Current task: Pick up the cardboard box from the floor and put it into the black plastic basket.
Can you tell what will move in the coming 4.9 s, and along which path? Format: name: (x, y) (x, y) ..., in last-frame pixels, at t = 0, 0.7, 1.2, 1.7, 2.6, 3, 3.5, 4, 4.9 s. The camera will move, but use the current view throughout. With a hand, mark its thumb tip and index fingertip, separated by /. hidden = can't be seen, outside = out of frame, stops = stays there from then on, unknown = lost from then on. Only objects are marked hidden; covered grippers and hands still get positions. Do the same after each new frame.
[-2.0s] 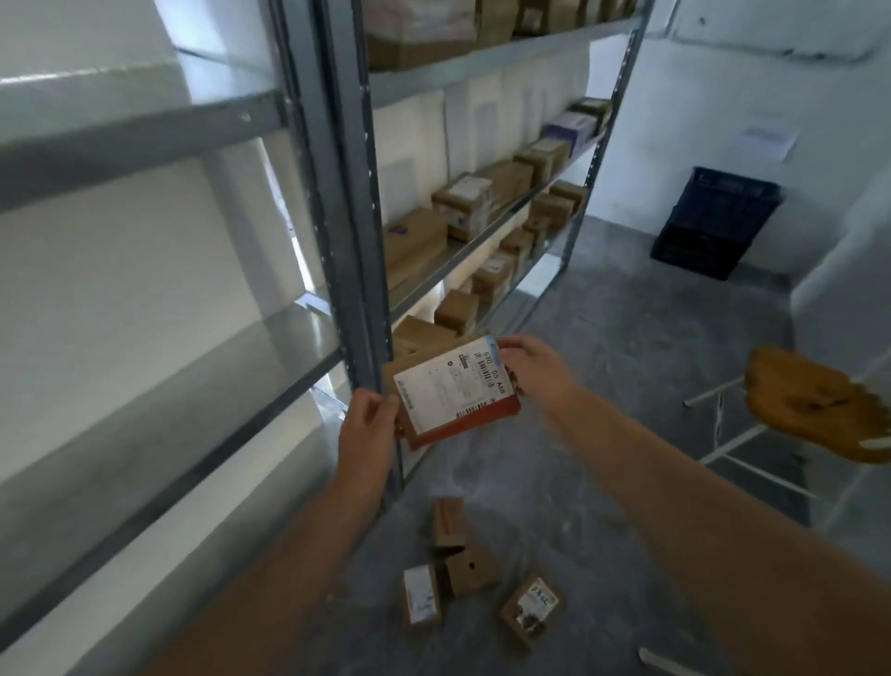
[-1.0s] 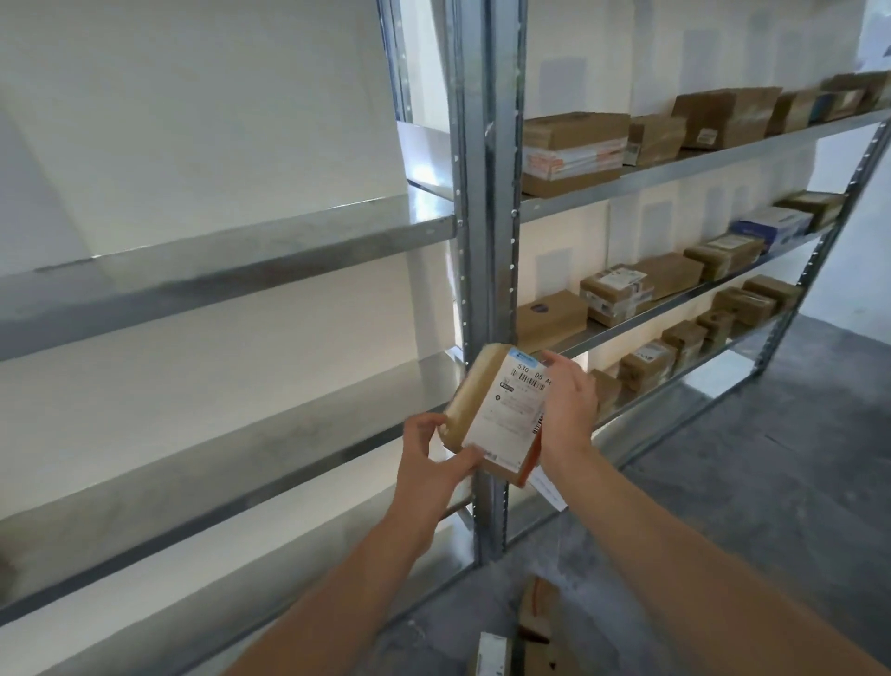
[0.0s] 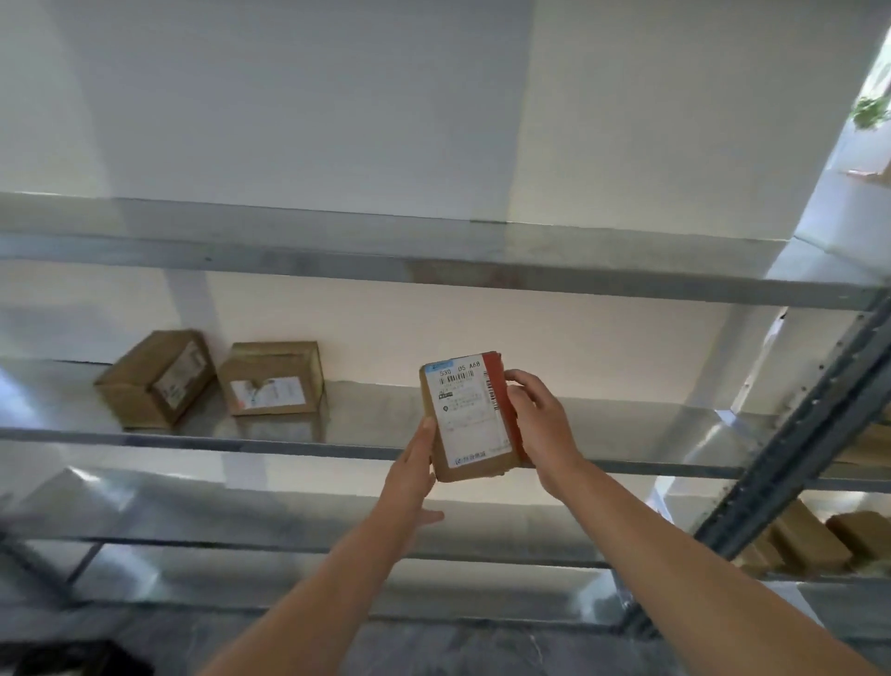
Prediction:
cardboard box with red edge and white label: (471, 415) (139, 474) outside outside outside outside outside outside outside
left hand: (431, 418)/(437, 434) (77, 499)/(89, 485) outside outside outside outside outside outside outside
right hand: (514, 380)/(495, 375) (186, 437)/(169, 436) (48, 441)/(5, 430) (40, 457)/(29, 443) outside outside outside outside outside

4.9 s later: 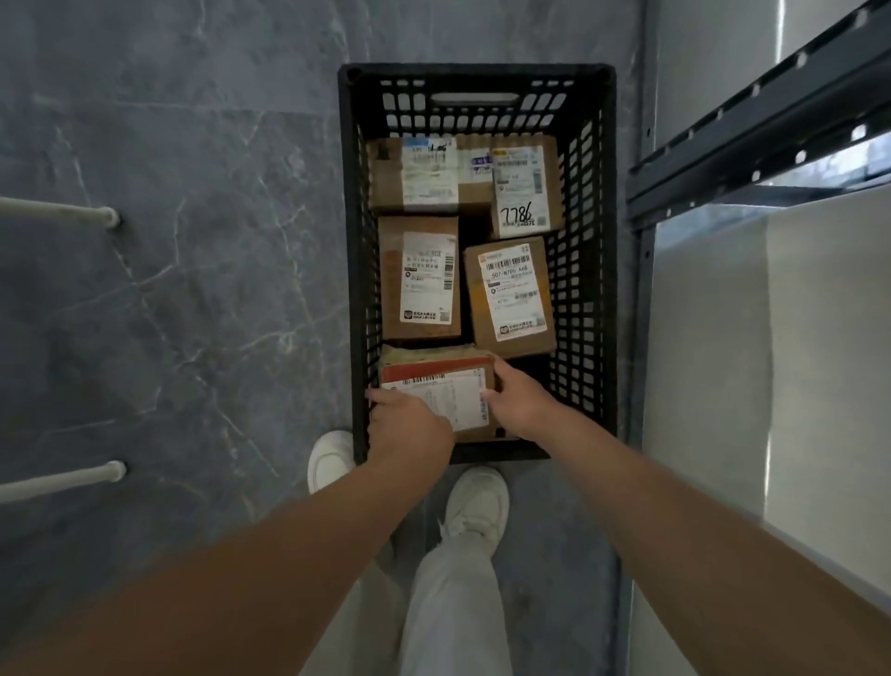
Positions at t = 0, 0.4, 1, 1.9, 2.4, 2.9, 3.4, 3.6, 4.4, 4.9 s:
cardboard box with red edge and white label: (437, 396) (428, 377) (436, 377) hidden hidden hidden hidden hidden hidden hidden
left hand: (432, 418)/(363, 389) (422, 410)/(393, 385) (432, 372)/(438, 335) unknown
right hand: (482, 386)/(475, 349) (463, 394)/(474, 363) (456, 398)/(456, 363) unknown

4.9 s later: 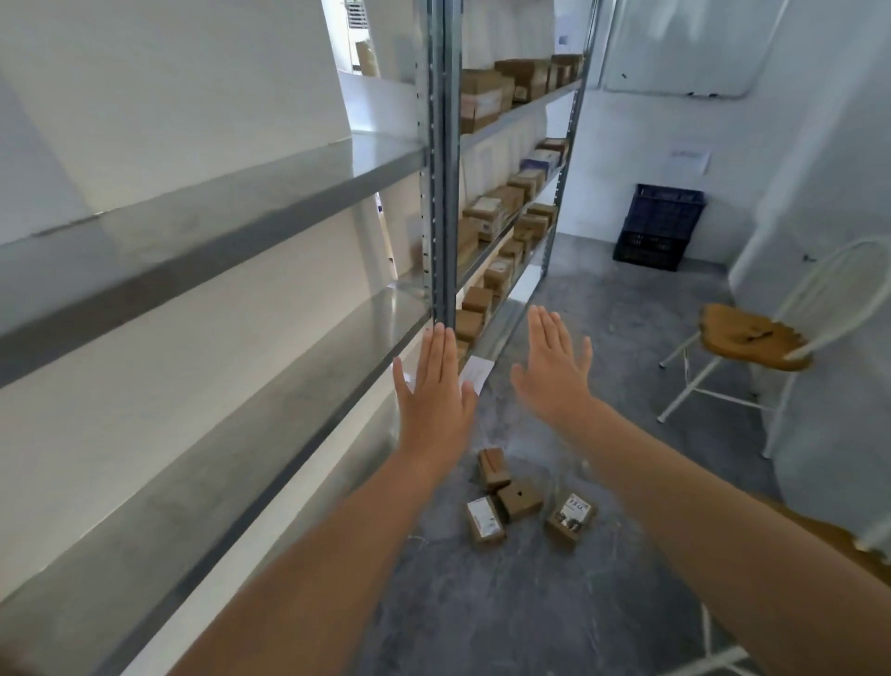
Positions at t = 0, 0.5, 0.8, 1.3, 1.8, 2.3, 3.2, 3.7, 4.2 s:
left hand: (463, 373)/(443, 327) (469, 357)/(458, 317) (511, 325)/(502, 283) (607, 300)/(599, 259) (659, 318)/(653, 281) (636, 291)/(626, 263) (577, 358)/(562, 345) (562, 462)/(553, 464) (563, 525)/(564, 531)
right hand: (521, 361)/(537, 304) (539, 365)/(559, 313) (570, 330)/(591, 282) (651, 309)/(676, 268) (695, 328)/(717, 296) (673, 292)/(694, 263) (629, 340)/(636, 322) (616, 456)/(615, 446) (580, 499)/(581, 494)

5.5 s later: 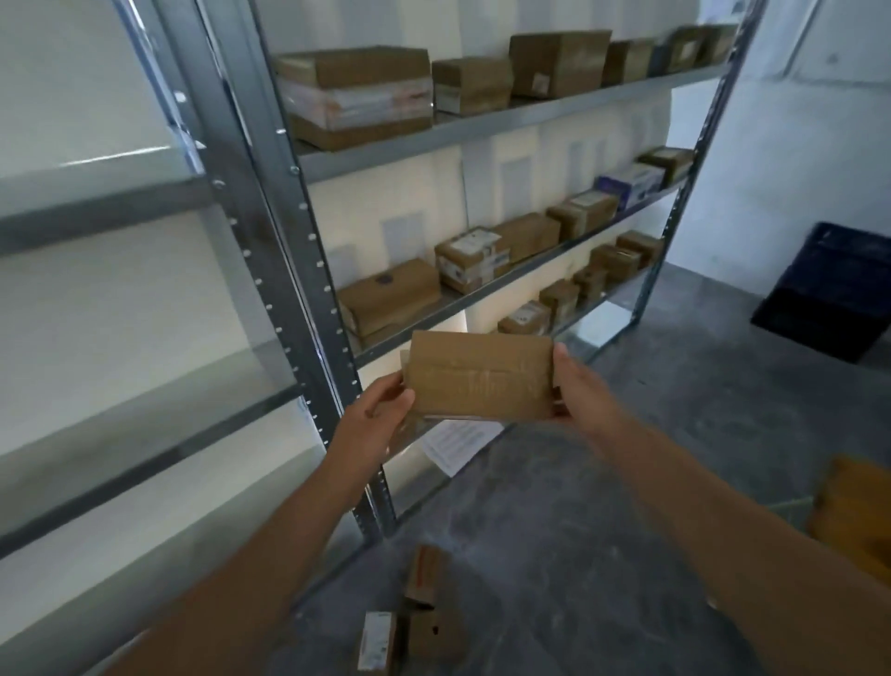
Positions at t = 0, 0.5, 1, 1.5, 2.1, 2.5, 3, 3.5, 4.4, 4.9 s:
cardboard box with scribbled label marked 7786: (480, 376) (263, 431) outside hidden hidden hidden hidden hidden hidden hidden
left hand: (411, 392)/(411, 373) (208, 511)/(179, 464) outside unknown
right hand: (558, 343)/(542, 361) (352, 372)/(354, 388) outside outside unknown

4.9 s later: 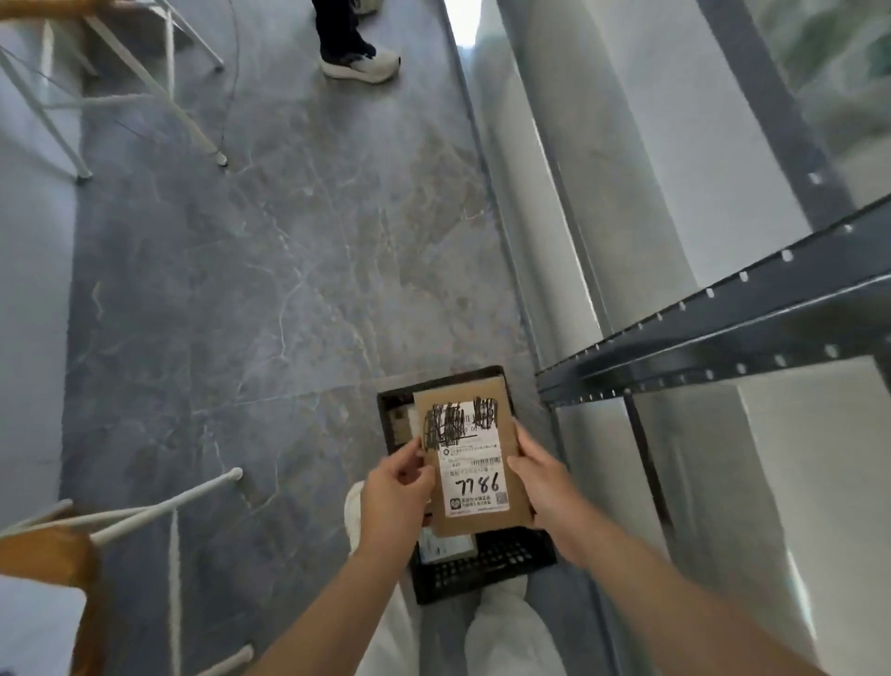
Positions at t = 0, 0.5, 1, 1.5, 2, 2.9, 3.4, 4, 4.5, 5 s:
cardboard box with scribbled label marked 7786: (469, 456) (415, 437) (416, 430) (417, 431) (442, 461) hidden hidden hidden hidden hidden
left hand: (432, 469)/(433, 434) (401, 464)/(404, 428) (410, 457)/(408, 425) (415, 459)/(403, 429) (443, 389)/(428, 354) unknown
right hand: (511, 455)/(508, 415) (439, 449)/(437, 422) (438, 449)/(443, 419) (444, 436)/(446, 413) (490, 366)/(493, 337) unknown

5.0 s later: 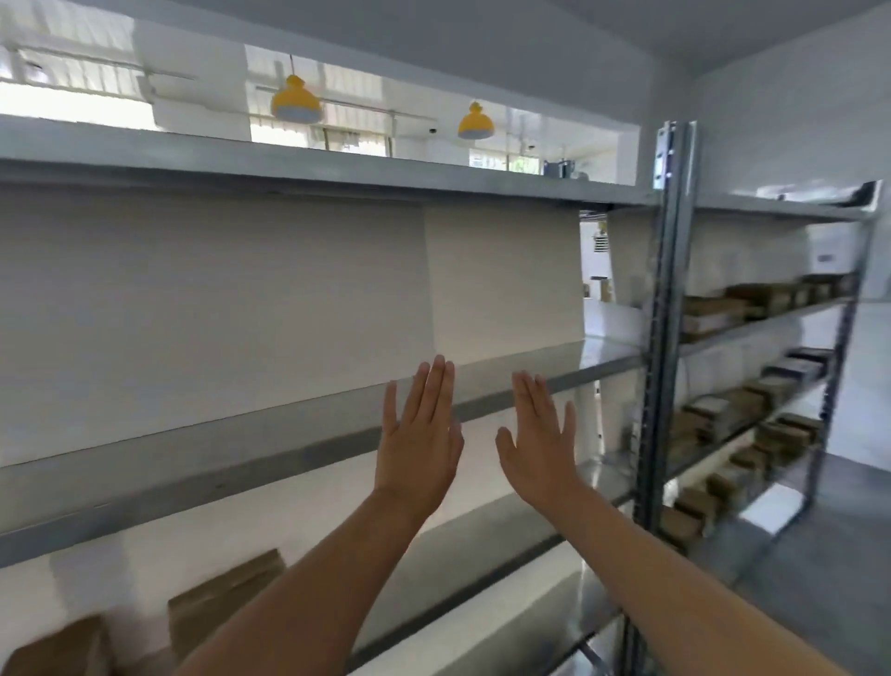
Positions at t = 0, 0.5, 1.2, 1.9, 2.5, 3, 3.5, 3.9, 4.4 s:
left hand: (460, 417)/(444, 365) (683, 465)/(674, 413) (716, 468)/(708, 426) (846, 508)/(827, 466) (776, 543)/(756, 507) (720, 556)/(702, 531) outside/(653, 666) outside outside
right hand: (504, 421)/(523, 367) (740, 495)/(760, 444) (778, 498)/(808, 462) outside (851, 572)/(857, 542) (793, 582)/(802, 564) (742, 670)/(746, 658) outside outside

